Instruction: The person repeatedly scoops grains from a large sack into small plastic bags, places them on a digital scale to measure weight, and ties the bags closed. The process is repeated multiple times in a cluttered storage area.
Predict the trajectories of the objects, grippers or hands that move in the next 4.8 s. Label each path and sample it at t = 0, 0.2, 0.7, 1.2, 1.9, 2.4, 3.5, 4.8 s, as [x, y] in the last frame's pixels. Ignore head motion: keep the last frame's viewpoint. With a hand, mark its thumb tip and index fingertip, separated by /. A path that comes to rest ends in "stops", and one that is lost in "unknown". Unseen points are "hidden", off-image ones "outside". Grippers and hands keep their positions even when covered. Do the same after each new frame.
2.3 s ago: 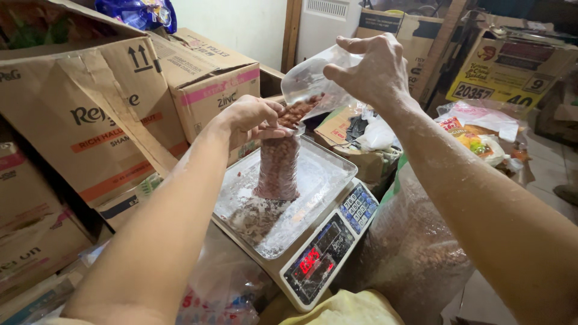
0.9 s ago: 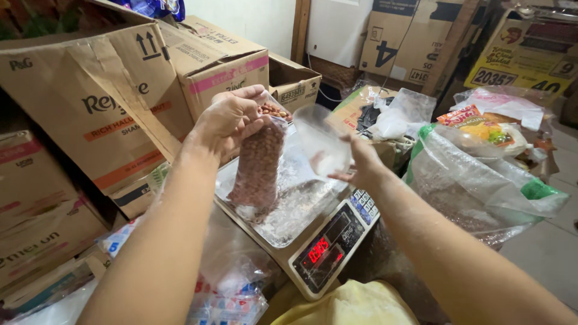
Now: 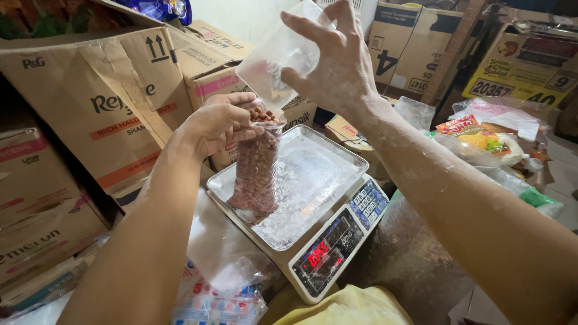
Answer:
clear plastic cup: [283, 58] [292, 61] [310, 155] [296, 178] stops
small plastic bag of peanuts: [257, 164] [256, 162] [259, 162] [257, 165] [255, 168] [256, 163] [324, 106] [288, 122]
left hand: [247, 120]/[255, 99] [247, 121]/[258, 103] [249, 124]/[258, 94] [246, 128]/[265, 116] [250, 121]/[264, 113] [240, 122]/[228, 121] [304, 24]/[311, 50] [328, 167]/[263, 147]
right hand: [290, 70]/[287, 14] [308, 62]/[325, 11] [327, 152]/[337, 160] [317, 126]/[318, 122] [277, 125]/[278, 125] [283, 122]/[278, 108] [367, 44]/[378, 32] [318, 67]/[329, 55]

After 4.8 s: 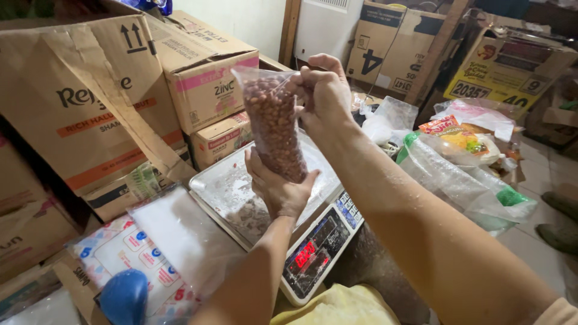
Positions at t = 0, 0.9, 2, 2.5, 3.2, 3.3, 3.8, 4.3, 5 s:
small plastic bag of peanuts: [274, 125] [274, 139] [275, 142] [275, 142] [273, 137] [273, 138] [280, 151] [276, 154] [276, 142]
left hand: [313, 171]/[246, 150] [299, 174]/[245, 155] [259, 168]/[245, 156] [258, 161]/[248, 153] [295, 130]/[241, 91] [296, 127]/[241, 90] [293, 116]/[243, 83] [303, 115]/[264, 70] [324, 99]/[329, 59]
right hand: [305, 68]/[316, 56] [304, 113]/[308, 100] [333, 142]/[334, 134] [345, 150]/[345, 143] [262, 91]/[270, 93] [254, 93]/[267, 100] [238, 85]/[247, 95] [273, 50]/[269, 72] [330, 58]/[326, 72]

